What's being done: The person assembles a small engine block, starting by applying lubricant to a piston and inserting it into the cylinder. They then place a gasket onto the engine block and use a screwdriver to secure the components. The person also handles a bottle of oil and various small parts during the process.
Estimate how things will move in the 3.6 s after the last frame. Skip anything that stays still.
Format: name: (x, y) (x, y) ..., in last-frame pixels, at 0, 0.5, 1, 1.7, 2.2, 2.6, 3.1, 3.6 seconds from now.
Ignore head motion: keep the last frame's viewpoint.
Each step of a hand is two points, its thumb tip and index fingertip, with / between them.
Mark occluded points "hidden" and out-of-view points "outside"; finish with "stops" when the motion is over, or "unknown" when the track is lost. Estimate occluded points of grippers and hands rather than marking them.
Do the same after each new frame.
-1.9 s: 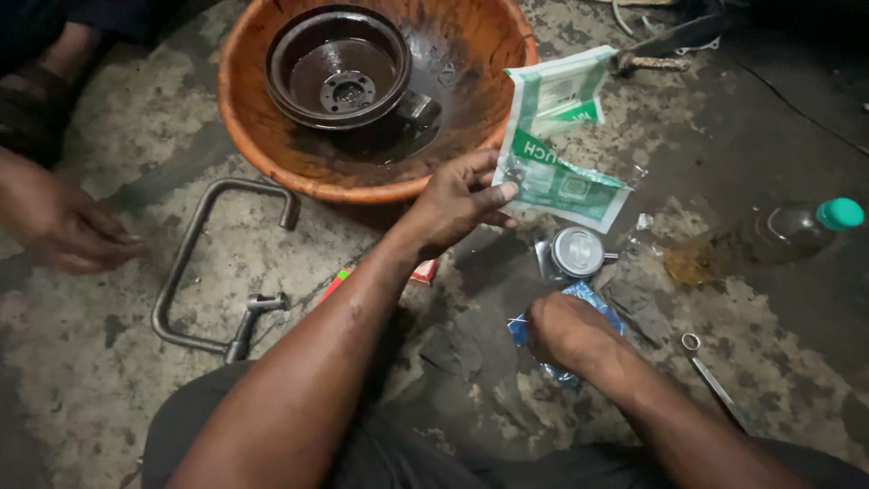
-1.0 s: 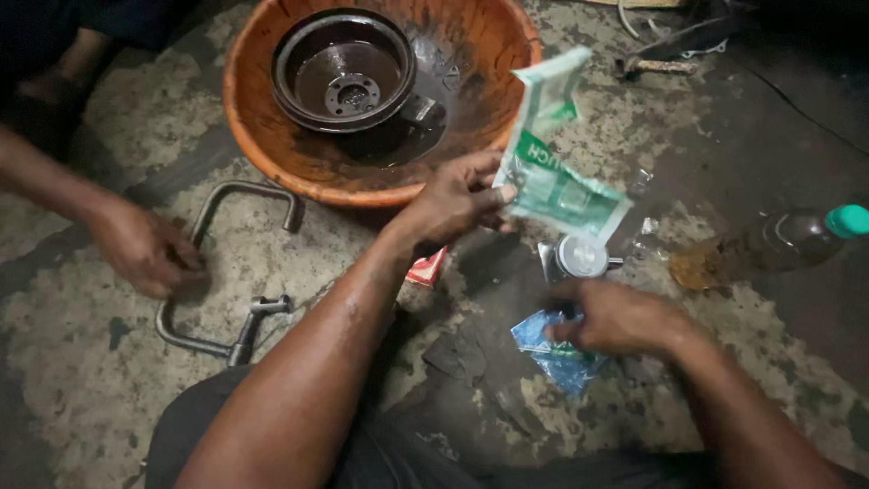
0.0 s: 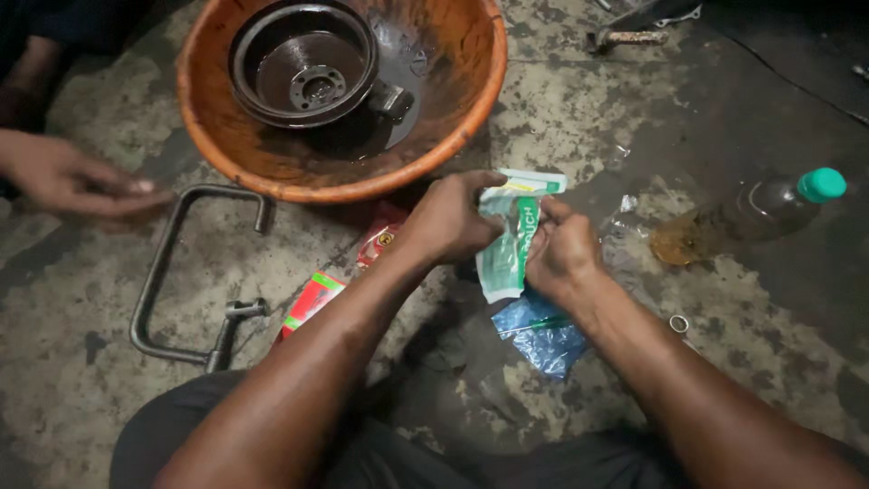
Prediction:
green and white plastic pouch: (513, 231) (496, 234) (404, 206) (264, 222) (338, 243) (338, 243) (176, 262) (51, 366)
red and green cardboard box: (311, 303) (311, 303) (311, 303) (311, 303) (311, 303) (311, 303) (311, 303) (316, 376)
small red packet: (379, 240) (379, 240) (379, 240) (379, 240) (379, 240) (379, 240) (219, 268) hidden
small metal valve collets: hidden hidden (513, 235) (495, 246) (483, 253) stops
left hand: (492, 226)/(495, 183) (494, 217)/(484, 193) (344, 190)/(355, 174) (240, 178)/(210, 161) (295, 103)/(279, 90) (458, 198)/(460, 187) (386, 143)/(379, 128) (374, 112)/(377, 97)
right hand: (545, 202)/(513, 198) (534, 212)/(515, 201) (514, 243)/(497, 229) (439, 281)/(432, 272) (409, 284)/(411, 278) (444, 243)/(438, 219) (297, 272)/(305, 252) (395, 376)/(323, 307)

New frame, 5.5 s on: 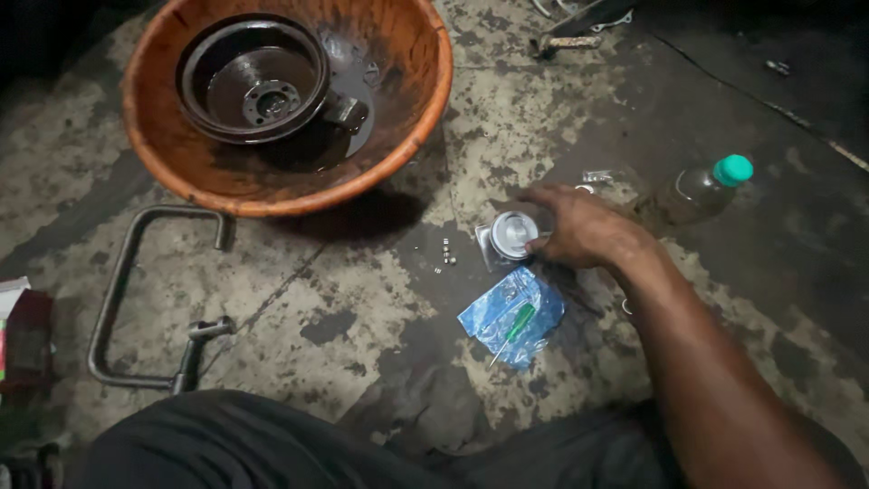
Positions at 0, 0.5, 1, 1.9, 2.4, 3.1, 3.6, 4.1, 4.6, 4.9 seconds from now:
silver piston: (515, 234) (512, 237) (502, 237) (572, 258) (614, 270) (590, 266) stops
aluminium cylinder head: hidden hidden hidden (427, 208) (516, 183) (521, 183) (523, 190) (523, 184) (517, 180) (530, 188)
oil bottle with green cap: (690, 196) (690, 196) (690, 196) (690, 196) (690, 196) (744, 171) (767, 177) stops
steel engine valve: hidden hidden hidden hidden (531, 200) (526, 194) (526, 194) (648, 105) (654, 193) (649, 181)
right hand: (530, 249)/(521, 193) (529, 244)/(526, 199) (508, 279)/(490, 190) (557, 281)/(574, 232) (584, 266)/(594, 262) (758, 133)/(793, 122) (672, 144)/(700, 129) (651, 114)/(634, 138) (639, 202)/(625, 208) (591, 185)/(577, 199)

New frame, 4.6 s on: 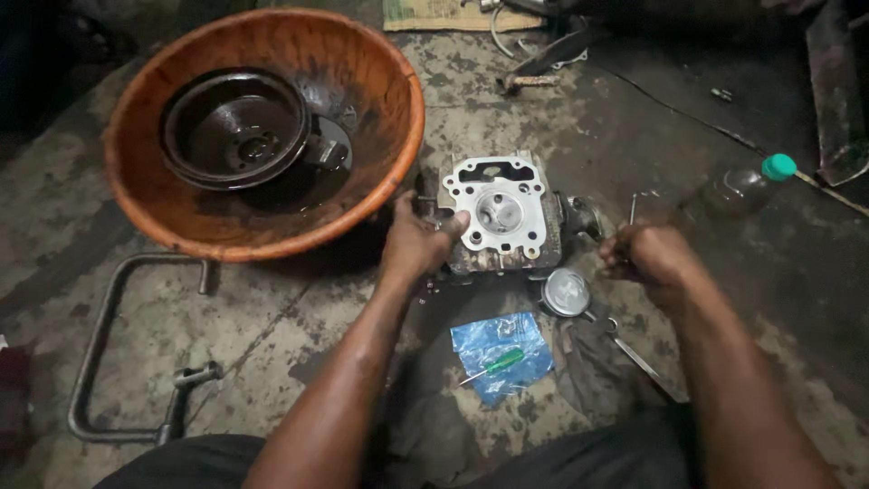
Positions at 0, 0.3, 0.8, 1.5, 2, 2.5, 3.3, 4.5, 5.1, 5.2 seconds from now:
aluminium cylinder head: (500, 212) (513, 218) (514, 220) (508, 222) (533, 232) (508, 236) (506, 231) (510, 222) (506, 227) (503, 228)
steel engine valve: (633, 217) (627, 207) (618, 190) (604, 164) (631, 152) (584, 163) hidden (460, 394) (460, 407) (460, 407)
left hand: (468, 219)/(409, 197) (479, 228)/(422, 214) (511, 249)/(457, 243) (457, 218)/(430, 213) (485, 231)/(443, 230) (469, 214)/(478, 229) (463, 215)/(463, 216) (464, 221)/(421, 220) (457, 201)/(455, 221) (447, 192)/(460, 219)
right hand: (619, 226)/(607, 233) (572, 212)/(560, 226) (562, 174)/(537, 186) (545, 199)/(603, 165) (593, 142)/(598, 164) (556, 163)/(575, 177) (602, 152)/(612, 144) (460, 374)/(459, 361) (563, 225)/(579, 242) (569, 199)/(561, 227)

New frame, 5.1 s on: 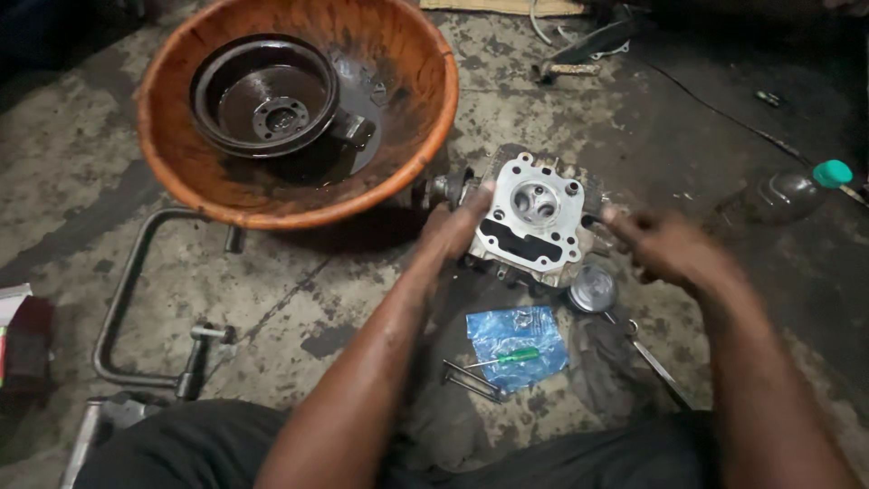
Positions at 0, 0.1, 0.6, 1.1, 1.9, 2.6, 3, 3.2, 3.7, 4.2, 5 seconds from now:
aluminium cylinder head: (532, 217) (531, 218) (611, 174) (600, 207) (380, 343) (363, 319) (450, 240) (531, 203) (564, 191) (517, 188) (480, 204)
left hand: (487, 187)/(480, 208) (476, 178)/(484, 207) (503, 131)/(514, 139) (426, 154)/(458, 137) (349, 248)/(356, 265) (311, 238)/(310, 211) (364, 165)/(355, 153) (439, 125)/(429, 124) (471, 163)/(473, 162) (439, 151)/(432, 152) (419, 174)/(434, 181)
right hand: (593, 219)/(605, 238) (600, 193)/(587, 221) (810, 162)/(687, 137) (696, 159)/(628, 162) (432, 296)/(425, 320) (444, 278)/(436, 256) (461, 302)/(451, 262) (515, 310)/(504, 276) (601, 210)/(563, 208) (555, 203)/(524, 203) (523, 223)/(528, 233)

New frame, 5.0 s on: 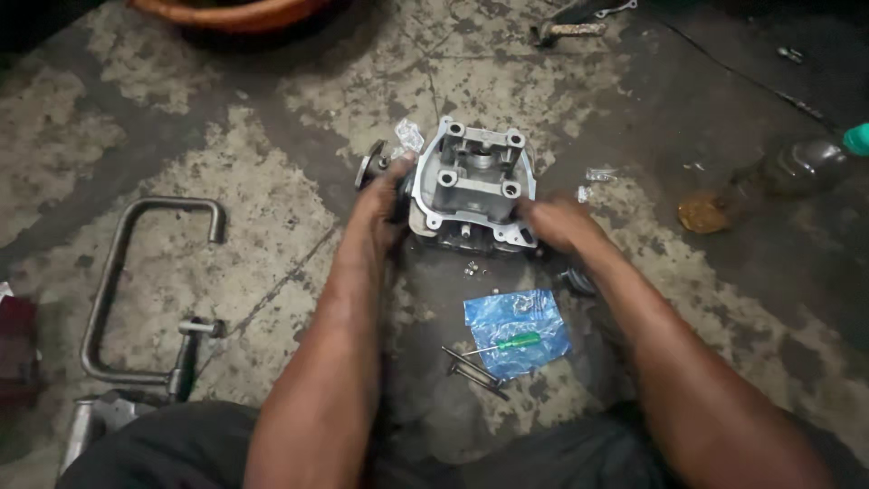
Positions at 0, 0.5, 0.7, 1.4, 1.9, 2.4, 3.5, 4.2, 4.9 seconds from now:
blue plastic bag: (516, 331) (516, 331) (516, 331) (524, 343) (503, 244) (499, 213) (489, 194) (477, 197) (459, 201)
left hand: (410, 154)/(427, 161) (405, 173)/(396, 182) (413, 182)/(386, 161) (494, 316)/(500, 278) (490, 222)/(489, 191) (470, 189)/(462, 163) (458, 152)/(454, 156) (445, 160)/(440, 135) (445, 156)/(434, 144)
right hand: (521, 202)/(527, 213) (503, 207)/(516, 218) (544, 228)/(540, 209) (552, 313)/(551, 299) (534, 234)/(526, 190) (522, 205)/(515, 160) (534, 188)/(506, 182) (538, 180)/(503, 172) (519, 182)/(470, 180)

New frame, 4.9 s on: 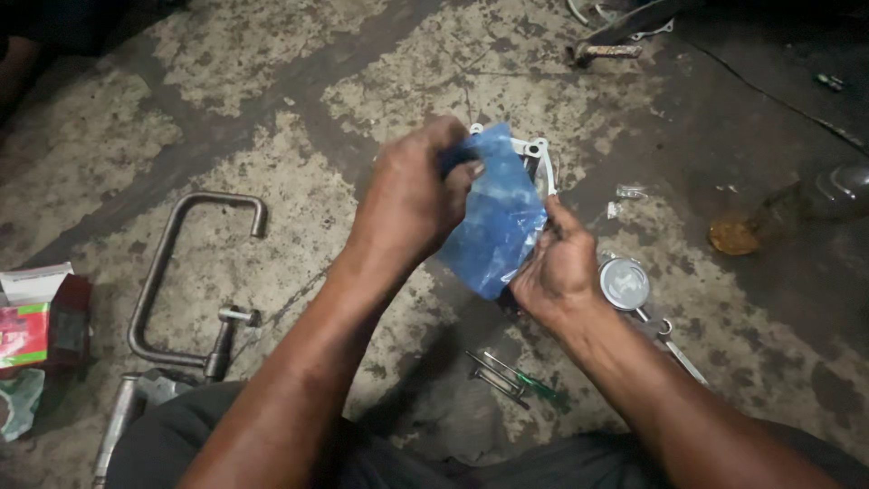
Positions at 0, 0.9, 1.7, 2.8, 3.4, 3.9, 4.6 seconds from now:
blue plastic bag: (492, 211) (437, 369) stops
oil bottle with green cap: (798, 205) (798, 205) (855, 195) outside outside outside outside
left hand: (479, 167)/(470, 155) (504, 200)/(533, 205) (539, 210)/(564, 216) outside outside (819, 217)/(813, 214) (868, 167)/outside
right hand: (549, 195)/(501, 191) (655, 170)/(608, 152) outside/(845, 172) outside outside outside outside

